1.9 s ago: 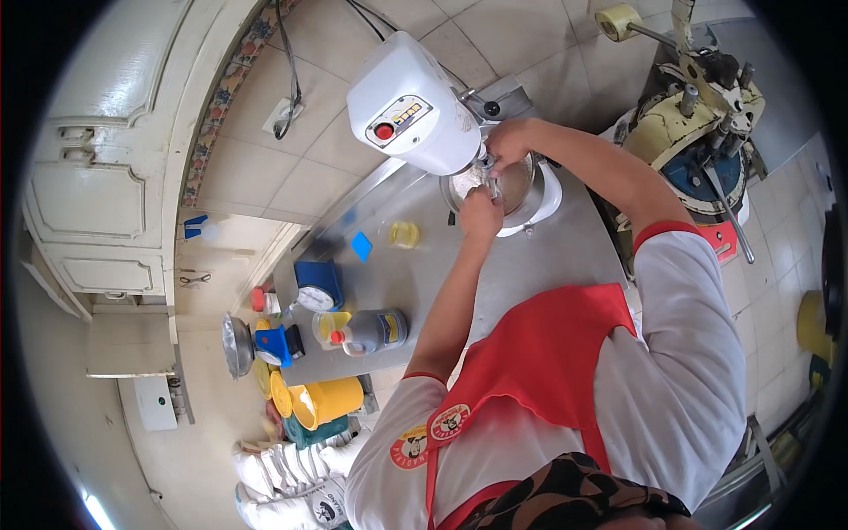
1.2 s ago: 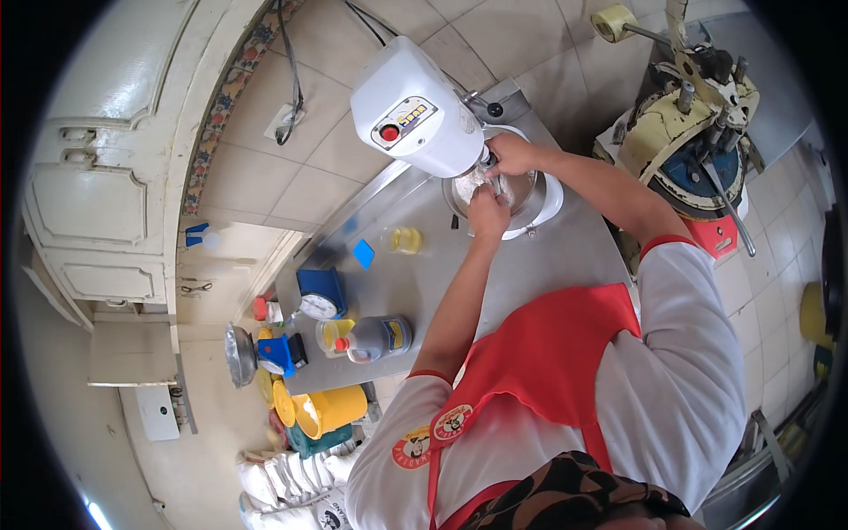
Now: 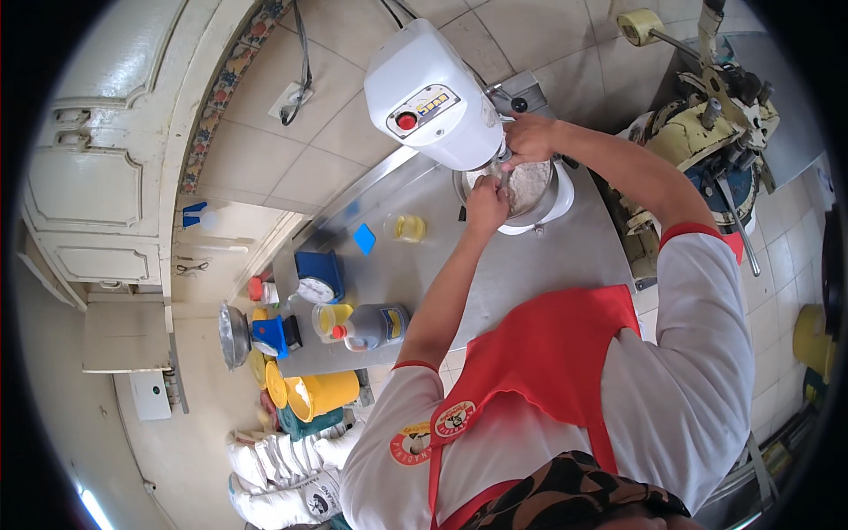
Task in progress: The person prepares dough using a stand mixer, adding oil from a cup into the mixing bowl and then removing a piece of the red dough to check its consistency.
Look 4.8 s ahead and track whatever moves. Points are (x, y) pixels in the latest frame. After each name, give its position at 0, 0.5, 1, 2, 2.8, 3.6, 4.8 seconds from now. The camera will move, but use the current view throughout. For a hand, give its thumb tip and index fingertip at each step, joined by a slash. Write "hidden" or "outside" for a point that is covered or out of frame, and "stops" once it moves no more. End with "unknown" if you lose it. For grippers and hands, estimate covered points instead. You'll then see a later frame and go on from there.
left hand: (502, 189)/(496, 186) (487, 165)/(487, 154) (526, 170)/(495, 171) (507, 176)/(495, 156) (522, 169)/(502, 164) (515, 183)/(506, 178) (461, 204)/(480, 189)
right hand: (505, 169)/(518, 151) (501, 177)/(527, 174) (531, 182)/(533, 179) (515, 175)/(513, 155) (529, 186)/(530, 167) (496, 164)/(501, 144) (451, 246)/(433, 215)

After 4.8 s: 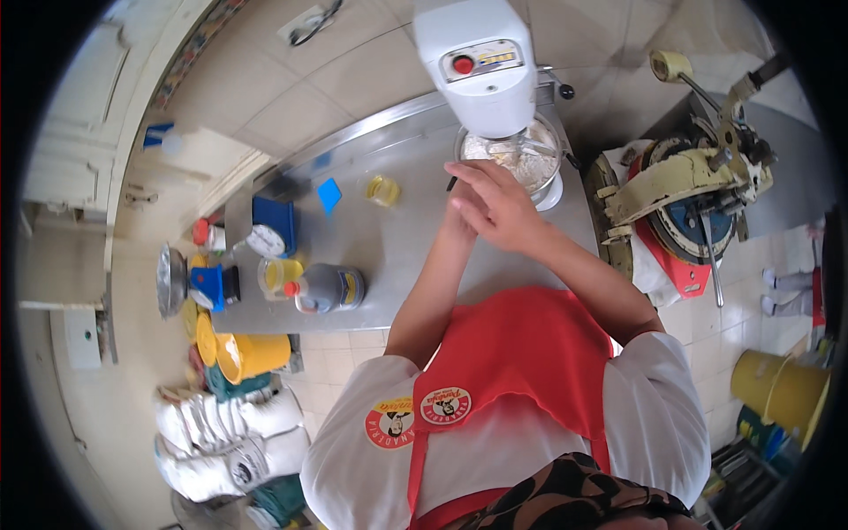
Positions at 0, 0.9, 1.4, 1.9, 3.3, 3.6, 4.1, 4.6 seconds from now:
left hand: (467, 168)/(488, 159) (536, 49)/(525, 32) (531, 47)/(516, 33) (501, 52)/(498, 33) (512, 132)/(474, 89) (517, 134)/(491, 96) (529, 136)/(487, 94) (510, 134)/(489, 97)
right hand: (460, 205)/(452, 168) (550, 68)/(550, 59) (543, 61)/(540, 50) (553, 89)/(558, 51) (498, 146)/(535, 99) (498, 149)/(530, 100) (512, 141)/(545, 97) (519, 148)/(536, 114)

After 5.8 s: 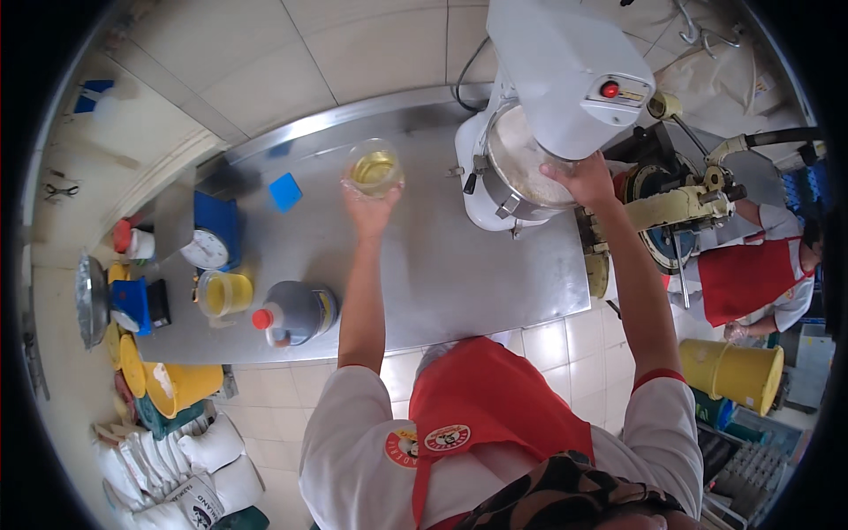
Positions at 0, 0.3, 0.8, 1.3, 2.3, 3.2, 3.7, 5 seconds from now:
clear plastic cup: (375, 170) (429, 145) (463, 138) (462, 143) (460, 128) (458, 120) (450, 128) (311, 241)
left hand: (397, 182)/(354, 165) (441, 173)/(402, 130) (458, 168)/(435, 102) (449, 173)/(438, 107) (444, 159)/(447, 96) (449, 150)/(461, 87) (466, 164)/(452, 91) (493, 100)/(488, 90)
right hand: (541, 171)/(555, 136) (537, 161)/(570, 122) (527, 162)/(564, 117) stops

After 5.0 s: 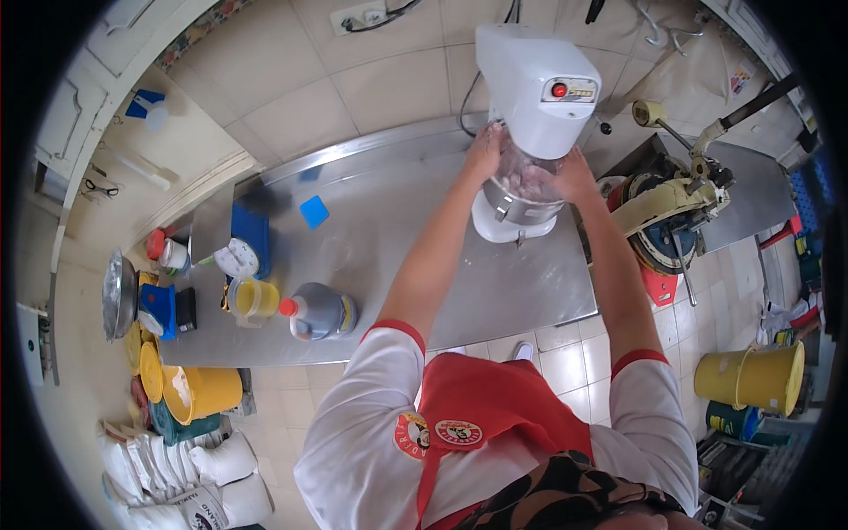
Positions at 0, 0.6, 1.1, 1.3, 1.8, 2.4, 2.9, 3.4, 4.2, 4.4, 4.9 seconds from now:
left hand: (490, 124)/(487, 118) (556, 203)/(512, 146) (533, 184)/(500, 130) (537, 183)/(510, 134) (537, 183)/(509, 134) (532, 183)/(509, 134) (532, 189)/(504, 135) (538, 184)/(506, 130) (538, 163)/(505, 125) (540, 168)/(505, 128) (545, 172)/(505, 127)
right hand: (529, 170)/(550, 134) (524, 169)/(553, 132) (520, 165)/(560, 133) (522, 167)/(560, 133) (524, 170)/(553, 135) (523, 165)/(553, 130) (519, 170)/(546, 132) (521, 166)/(547, 127) (524, 166)/(565, 144) (532, 159)/(574, 142) (526, 166)/(551, 132)

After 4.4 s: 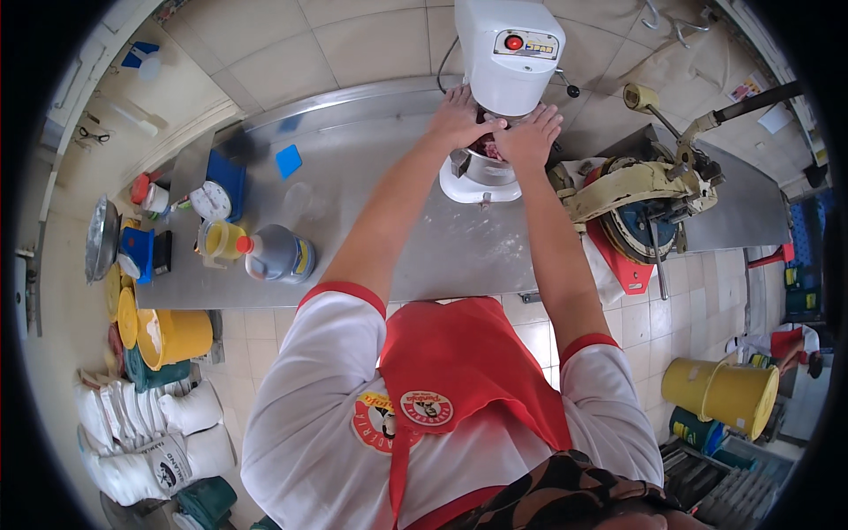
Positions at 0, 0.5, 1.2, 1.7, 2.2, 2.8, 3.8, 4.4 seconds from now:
right hand: (499, 117)/(548, 106) (493, 124)/(526, 94) (493, 128)/(521, 94) (491, 130)/(520, 95) (504, 137)/(515, 106) (500, 135)/(501, 115) (500, 128)/(508, 117) (494, 135)/(518, 100)

